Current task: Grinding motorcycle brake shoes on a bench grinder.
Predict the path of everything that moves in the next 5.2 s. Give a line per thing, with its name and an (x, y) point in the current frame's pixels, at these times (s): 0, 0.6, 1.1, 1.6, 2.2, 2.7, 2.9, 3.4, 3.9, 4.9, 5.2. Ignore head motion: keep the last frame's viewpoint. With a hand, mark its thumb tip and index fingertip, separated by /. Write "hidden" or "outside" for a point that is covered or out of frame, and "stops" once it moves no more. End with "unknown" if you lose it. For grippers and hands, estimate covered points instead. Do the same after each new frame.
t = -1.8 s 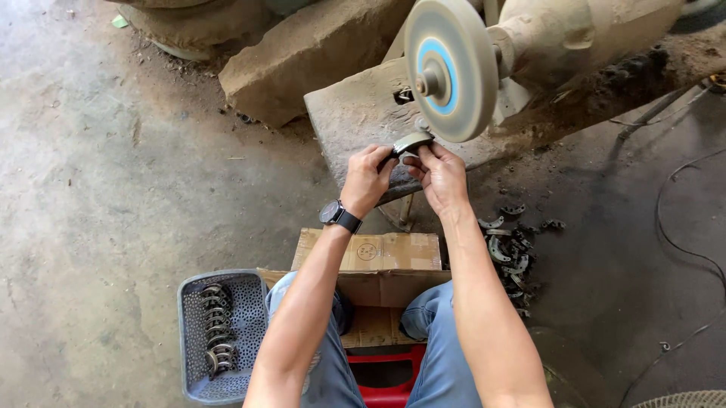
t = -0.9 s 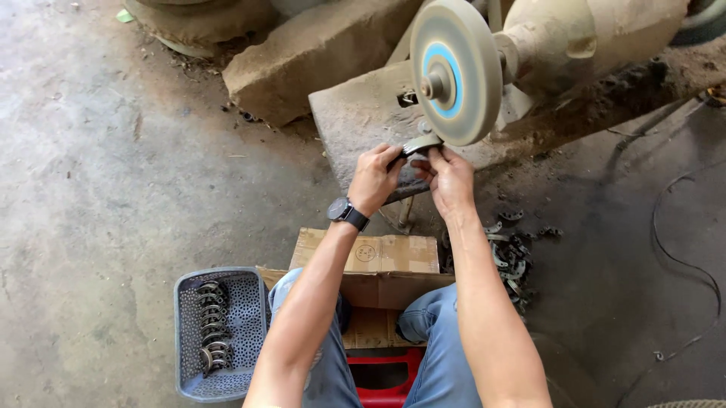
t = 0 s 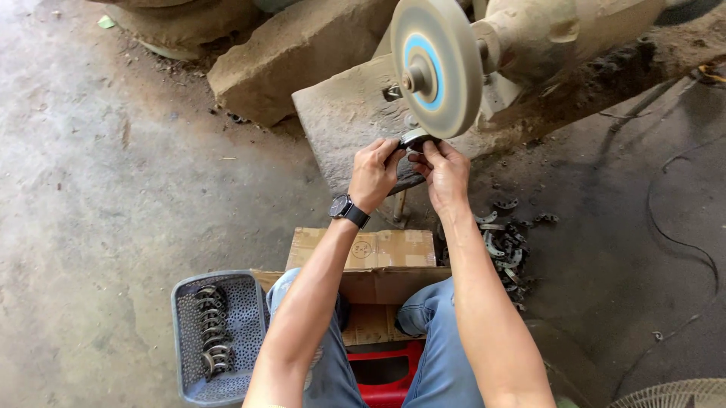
curved brake shoe with pale lining: (416, 137) (407, 141) (408, 138) (408, 136) (406, 138) (406, 136) (405, 139) (408, 140) (401, 138) (419, 141) (422, 137)
left hand: (403, 151)/(400, 144) (392, 159)/(390, 154) (396, 159)/(394, 153) (394, 154)/(393, 146) (395, 161)/(393, 155) (394, 156)/(393, 147) (395, 156)/(395, 148) (396, 158)/(395, 149) (392, 155)/(390, 146) (405, 154)/(404, 144) (410, 151)/(408, 142)

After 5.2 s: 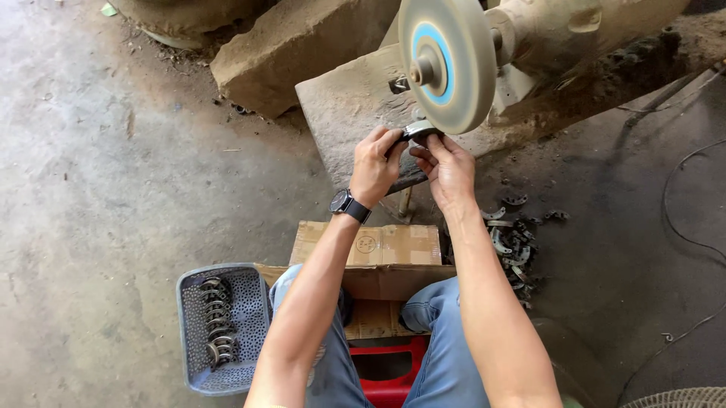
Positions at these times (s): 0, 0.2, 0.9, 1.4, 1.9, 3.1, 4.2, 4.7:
curved brake shoe with pale lining: (419, 129) (420, 133) (422, 133) (412, 131) (400, 127) (404, 128) (412, 127) (418, 129)
left hand: (406, 143)/(404, 134) (407, 142)/(406, 130) (408, 140)/(407, 130) (400, 144)/(399, 135) (390, 138)/(388, 131) (392, 143)/(390, 135) (401, 145)/(400, 135) (410, 140)/(408, 130)
right hand: (433, 135)/(427, 128) (437, 136)/(429, 129) (437, 138)/(429, 134) (430, 135)/(423, 128) (419, 130)/(414, 123) (421, 133)/(415, 128) (429, 131)/(424, 121) (440, 127)/(435, 120)

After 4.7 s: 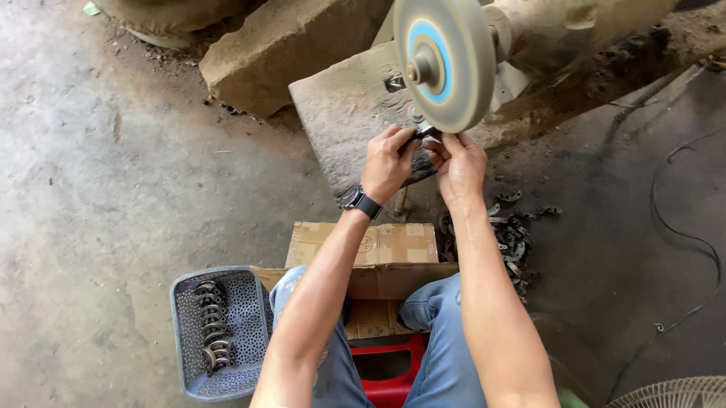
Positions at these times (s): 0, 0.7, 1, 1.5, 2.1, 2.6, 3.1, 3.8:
curved brake shoe with pale lining: (425, 130) (418, 132) (421, 127) (399, 128) (409, 128) (408, 133) (410, 129) (422, 135)
left hand: (417, 142)/(416, 132) (407, 151)/(406, 141) (406, 147)/(405, 137) (381, 147)/(381, 138) (396, 148)/(395, 138) (392, 153)/(391, 143) (394, 149)/(393, 142) (406, 151)/(405, 141)
right hand: (448, 129)/(443, 122) (436, 133)/(430, 126) (435, 130)/(428, 123) (410, 132)/(403, 125) (424, 129)/(418, 124) (423, 136)/(418, 129) (422, 134)/(415, 128) (436, 141)/(428, 134)

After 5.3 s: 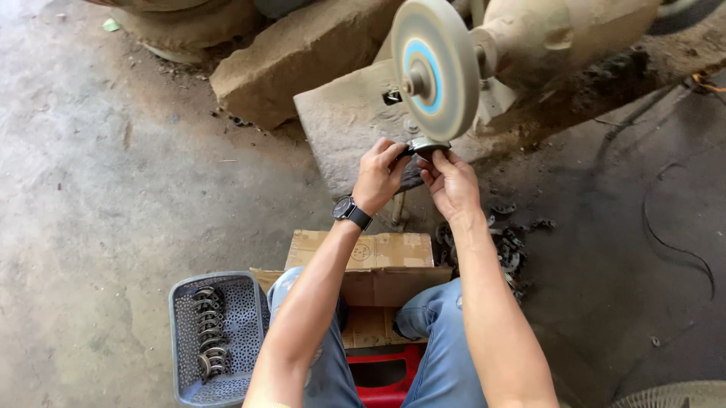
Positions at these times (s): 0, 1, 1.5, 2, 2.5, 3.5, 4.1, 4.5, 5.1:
curved brake shoe with pale lining: (424, 145) (442, 143) (421, 135) (425, 138) (429, 135) (325, 238) (347, 232) (402, 143) (404, 121)
left hand: (408, 157)/(407, 146) (425, 146)/(426, 144) (413, 150)/(413, 150) (406, 151)/(406, 139) (414, 147)/(418, 132) (328, 277)/(324, 256) (336, 267)/(335, 250) (384, 163)/(381, 159) (390, 142)/(387, 139)
right hand: (439, 150)/(433, 145) (456, 149)/(447, 148) (438, 134)/(430, 133) (435, 142)/(428, 137) (443, 136)/(437, 131) (329, 227)/(320, 226) (355, 217)/(339, 215) (417, 147)/(408, 144) (415, 128)/(411, 122)

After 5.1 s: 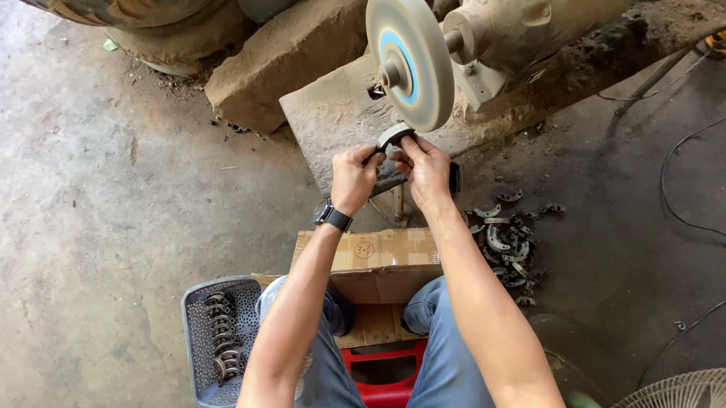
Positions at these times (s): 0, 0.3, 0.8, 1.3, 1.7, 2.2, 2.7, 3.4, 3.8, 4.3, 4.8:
curved brake shoe with pale lining: (395, 134) (392, 134) (386, 136) (330, 221) (272, 278) (260, 289) (275, 281) (196, 299) (204, 327) (236, 329) (238, 323)
left hand: (382, 156)/(378, 154) (379, 155)/(376, 148) (370, 157)/(370, 148) (323, 260)/(312, 245) (291, 321)/(278, 299) (279, 334)/(269, 311) (284, 329)/(277, 305) (222, 327)/(217, 310) (224, 342)/(224, 336) (249, 329)/(246, 335) (247, 321)/(245, 323)
right hand: (406, 139)/(402, 133) (403, 139)/(399, 133) (399, 140)/(394, 133) (338, 206)/(323, 201) (273, 267)/(267, 265) (263, 277)/(256, 274) (279, 266)/(270, 256) (213, 282)/(208, 276) (153, 351)/(151, 344) (169, 346)/(161, 336) (175, 318)/(167, 307)

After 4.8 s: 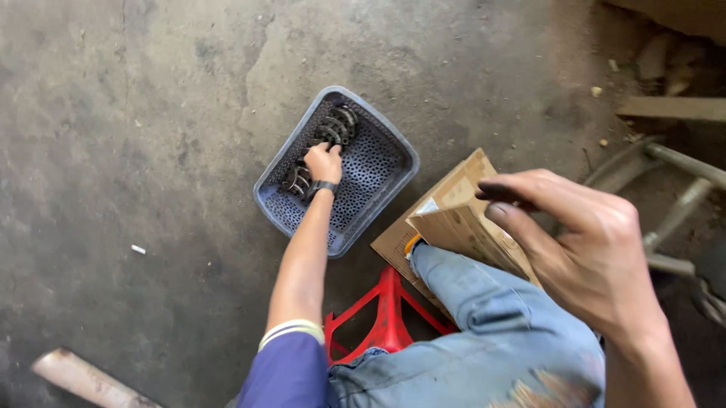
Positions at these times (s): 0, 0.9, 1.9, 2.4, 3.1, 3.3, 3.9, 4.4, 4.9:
curved brake shoe with brownish lining: hidden hidden (657, 391) outside outside hidden hidden hidden hidden
dark curved brake shoe: hidden hidden hidden hidden (509, 300) (613, 345) outside outside outside
left hand: (338, 148)/(332, 147) outside outside outside outside outside outside outside outside
right hand: (492, 209)/(492, 179) outside (527, 292)/(525, 294) (622, 349)/(607, 347) (507, 303)/(500, 300) (600, 351)/(599, 340) outside outside outside

